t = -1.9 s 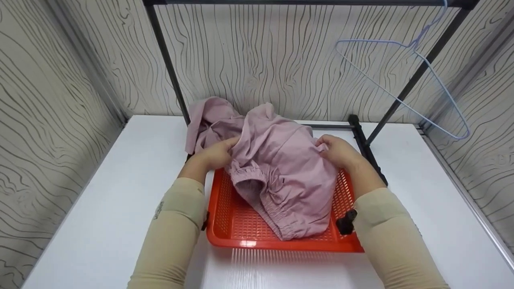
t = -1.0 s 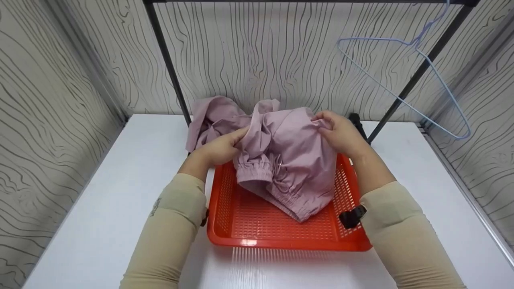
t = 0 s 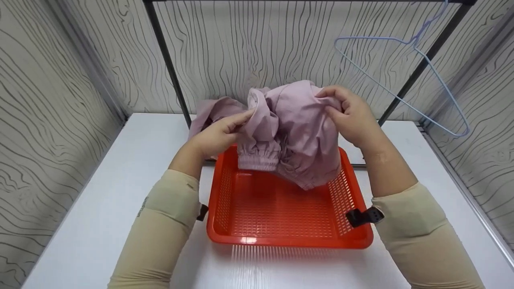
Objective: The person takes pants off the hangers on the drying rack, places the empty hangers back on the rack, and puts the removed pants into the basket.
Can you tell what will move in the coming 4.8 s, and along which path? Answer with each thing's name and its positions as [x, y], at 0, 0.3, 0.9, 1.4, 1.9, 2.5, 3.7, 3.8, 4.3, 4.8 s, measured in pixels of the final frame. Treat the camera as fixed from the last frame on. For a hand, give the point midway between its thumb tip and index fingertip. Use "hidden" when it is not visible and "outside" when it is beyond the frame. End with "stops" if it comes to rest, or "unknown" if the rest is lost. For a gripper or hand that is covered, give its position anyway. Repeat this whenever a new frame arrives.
pink pants: [283, 130] [283, 137] [282, 156] [280, 160] [276, 159] [274, 162] stops
left hand: [258, 131] [257, 134] [265, 160] [267, 175] [268, 185] [265, 202] [263, 192] [261, 190] [255, 165] [249, 145]
right hand: [326, 110] [324, 115] [311, 144] [305, 153] [301, 178] [297, 198] [303, 175] [305, 169] [318, 146] [320, 139]

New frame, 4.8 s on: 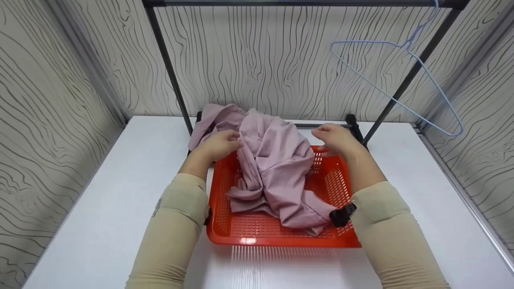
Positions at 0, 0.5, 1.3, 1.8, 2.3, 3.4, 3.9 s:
left hand: [248, 147] [247, 138] [253, 141] [256, 143] [258, 148] [263, 143] [262, 133]
right hand: [318, 140] [318, 143] [305, 146] [299, 150] [298, 150] [306, 146] [317, 138]

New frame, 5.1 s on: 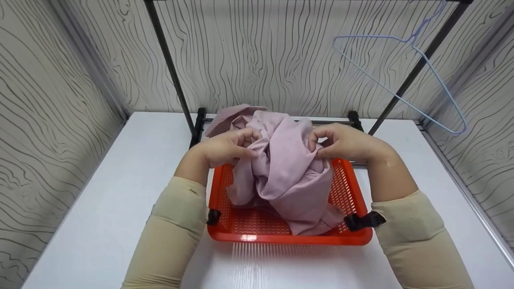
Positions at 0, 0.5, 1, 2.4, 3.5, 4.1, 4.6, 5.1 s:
pink pants: [281, 161] [276, 166] stops
left hand: [266, 157] [255, 181] [256, 188] [261, 192] [261, 192] [264, 148] [256, 130] [257, 131]
right hand: [320, 161] [307, 179] [300, 192] [289, 213] [298, 185] [309, 145] [318, 130] [312, 132]

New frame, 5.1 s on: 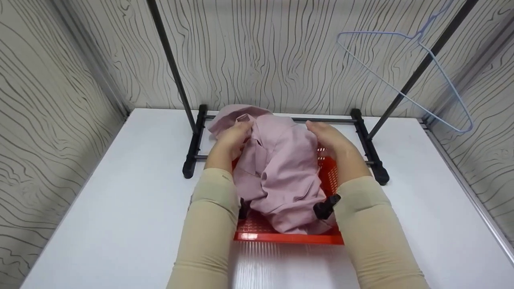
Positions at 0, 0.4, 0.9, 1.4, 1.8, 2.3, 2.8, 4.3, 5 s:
pink pants: [277, 165] [276, 165] [277, 164] [277, 163] [276, 162] [277, 163] [278, 164] [286, 173] [283, 178]
left hand: [258, 129] [261, 132] [265, 136] [271, 142] [277, 140] [277, 135] [281, 140] [276, 159] [277, 188]
right hand: [314, 130] [300, 140] [296, 146] [294, 145] [288, 140] [287, 137] [288, 139] [329, 168] [321, 194]

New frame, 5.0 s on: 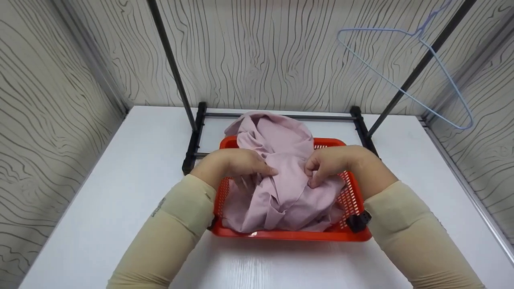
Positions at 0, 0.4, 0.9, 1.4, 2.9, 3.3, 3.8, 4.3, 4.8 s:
left hand: [277, 185] [274, 197] [257, 200] [256, 198] [271, 218] [270, 227] [270, 217] [267, 171] [256, 123]
right hand: [321, 191] [314, 197] [312, 201] [314, 202] [304, 216] [302, 222] [303, 212] [306, 154] [318, 118]

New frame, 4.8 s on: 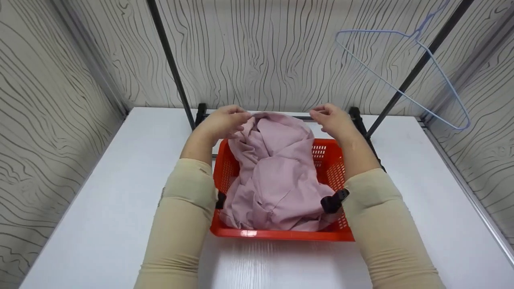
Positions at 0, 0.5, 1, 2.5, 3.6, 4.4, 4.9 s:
pink pants: [277, 173] [277, 173] [276, 173] [274, 171] [285, 167] [290, 171] [287, 182]
left hand: [256, 124] [247, 125] [253, 143] [257, 146] [259, 127] [259, 142] [260, 174]
right hand: [317, 119] [317, 125] [305, 134] [289, 139] [314, 128] [324, 150] [321, 193]

